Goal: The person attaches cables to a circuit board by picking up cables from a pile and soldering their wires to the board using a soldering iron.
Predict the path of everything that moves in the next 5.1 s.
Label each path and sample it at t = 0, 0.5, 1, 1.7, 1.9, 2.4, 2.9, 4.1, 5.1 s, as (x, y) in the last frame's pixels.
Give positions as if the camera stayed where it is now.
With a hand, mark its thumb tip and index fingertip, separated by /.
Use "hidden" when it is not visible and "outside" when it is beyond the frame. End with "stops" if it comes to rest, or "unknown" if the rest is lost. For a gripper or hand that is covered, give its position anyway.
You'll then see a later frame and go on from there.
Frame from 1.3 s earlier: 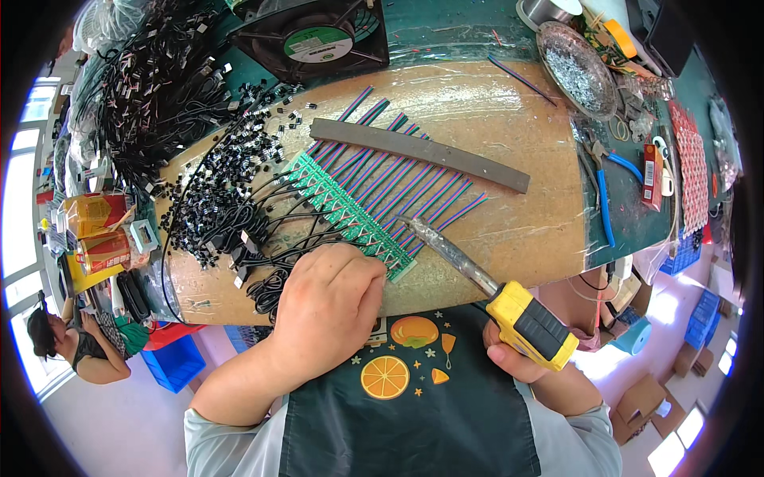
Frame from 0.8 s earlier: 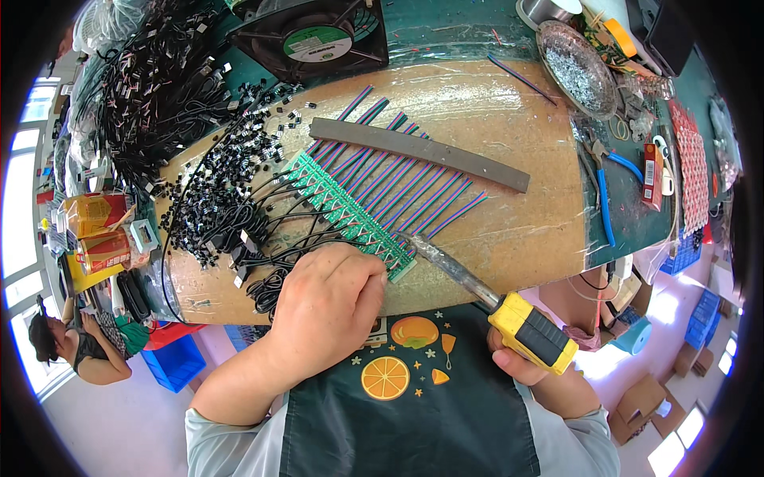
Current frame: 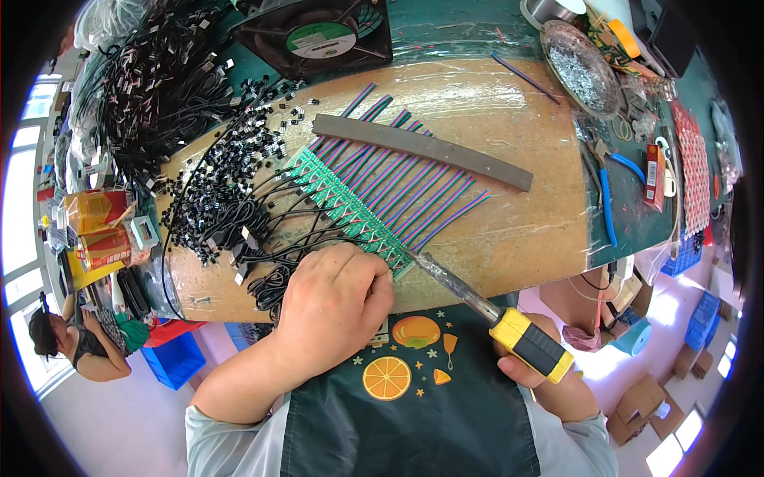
yellow soldering iron: (509, 326) (506, 329) (515, 330) (513, 331) (513, 332) (513, 332) (515, 332) (623, 114) (626, 129)
long flat gray-brown bar: (424, 145) (424, 145) (424, 145) (424, 145) (424, 145) (424, 145) (424, 145) (424, 145) (450, 126)
left hand: (379, 275)/(377, 273) (380, 276)/(378, 274) (380, 275)/(378, 273) (384, 277)/(381, 278) (385, 276)/(381, 279) (387, 276)/(385, 278) (386, 275)/(384, 277) (299, 185)/(281, 159) (300, 178)/(295, 154)
right hand: (490, 365)/(493, 334) (489, 364)/(499, 336) (497, 370)/(500, 338) (496, 370)/(501, 337) (495, 370)/(501, 338) (494, 368)/(501, 340) (500, 369)/(501, 340) (632, 125)/(611, 134) (474, 164)/(493, 137)

